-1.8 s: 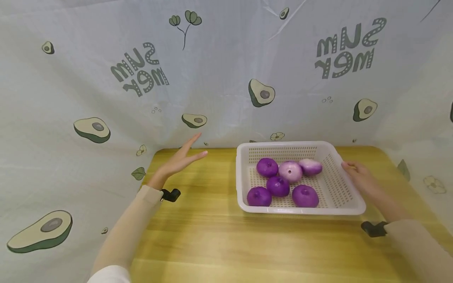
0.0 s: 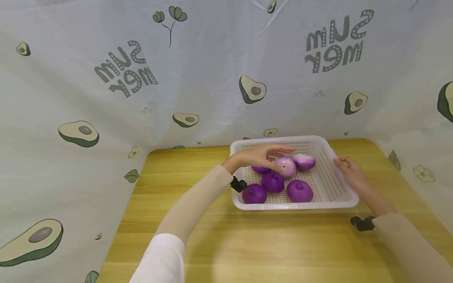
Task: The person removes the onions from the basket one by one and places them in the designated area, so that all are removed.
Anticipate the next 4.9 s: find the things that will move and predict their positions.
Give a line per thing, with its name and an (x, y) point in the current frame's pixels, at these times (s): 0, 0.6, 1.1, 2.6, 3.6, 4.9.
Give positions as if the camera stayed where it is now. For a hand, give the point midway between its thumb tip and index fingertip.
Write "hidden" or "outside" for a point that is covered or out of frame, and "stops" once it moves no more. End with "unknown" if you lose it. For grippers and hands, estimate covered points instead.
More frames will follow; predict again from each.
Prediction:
purple onion: (299, 191) (299, 191) (299, 191) (303, 191) (283, 160) (236, 147)
dark purple onion: (273, 182) (273, 182) (273, 182) (278, 190) stops
left hand: (299, 160) (313, 172) (315, 184) (317, 192) (297, 158) (246, 145)

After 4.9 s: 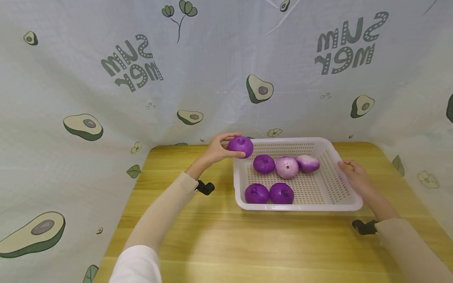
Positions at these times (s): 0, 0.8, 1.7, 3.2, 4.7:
purple onion: (241, 147) (206, 145) (184, 151) (179, 163) (179, 164)
left hand: (251, 145) (214, 141) (191, 148) (185, 159) (239, 149)

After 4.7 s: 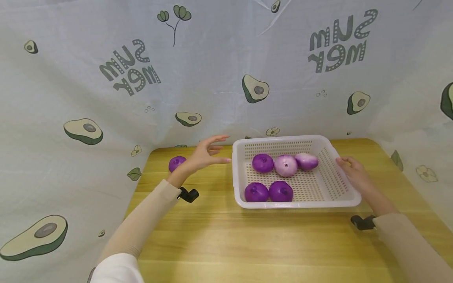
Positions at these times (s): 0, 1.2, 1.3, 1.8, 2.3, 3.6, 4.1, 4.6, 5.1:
dark purple onion: (281, 192) (281, 192) (281, 192) (281, 192) (282, 192) (285, 177) (281, 162) (270, 147) (252, 139)
left hand: (237, 148) (291, 176) (293, 177) (298, 187) (295, 194) (297, 178) (295, 161) (282, 145) (264, 137)

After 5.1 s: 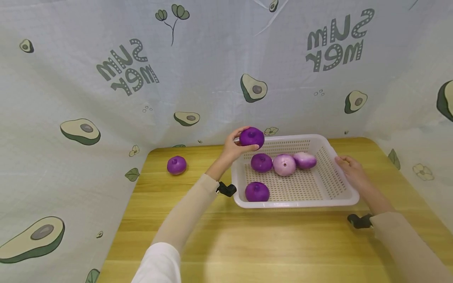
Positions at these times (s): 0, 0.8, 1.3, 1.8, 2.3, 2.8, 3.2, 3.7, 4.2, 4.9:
dark purple onion: (251, 138) (220, 138) (208, 143) (204, 151) (205, 157) stops
left hand: (263, 136) (230, 135) (218, 140) (213, 148) (213, 154) (213, 155) (212, 151) (223, 143) (247, 150) (272, 176)

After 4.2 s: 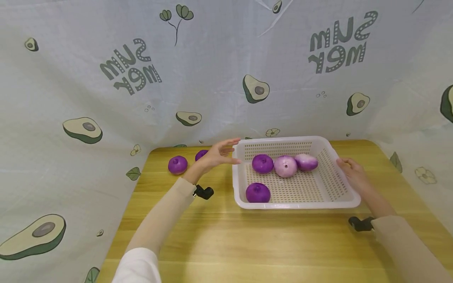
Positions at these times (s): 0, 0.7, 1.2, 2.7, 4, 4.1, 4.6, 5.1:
dark purple onion: (258, 193) (258, 193) (258, 193) (259, 193) (268, 185) (268, 182) (267, 173) (251, 161)
left hand: (248, 151) (273, 177) (275, 186) (269, 195) (282, 187) (282, 183) (280, 173) (263, 159)

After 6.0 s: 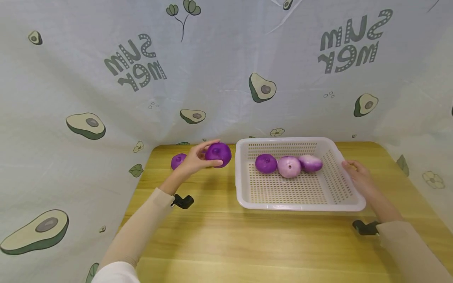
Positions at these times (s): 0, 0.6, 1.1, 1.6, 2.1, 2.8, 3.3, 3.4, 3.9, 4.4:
dark purple onion: (218, 155) (192, 162) (181, 166) (166, 171) (162, 178) (160, 181) stops
left hand: (228, 151) (202, 158) (189, 162) (174, 166) (169, 173) (167, 176) (170, 163) (172, 161) (188, 147) (215, 135)

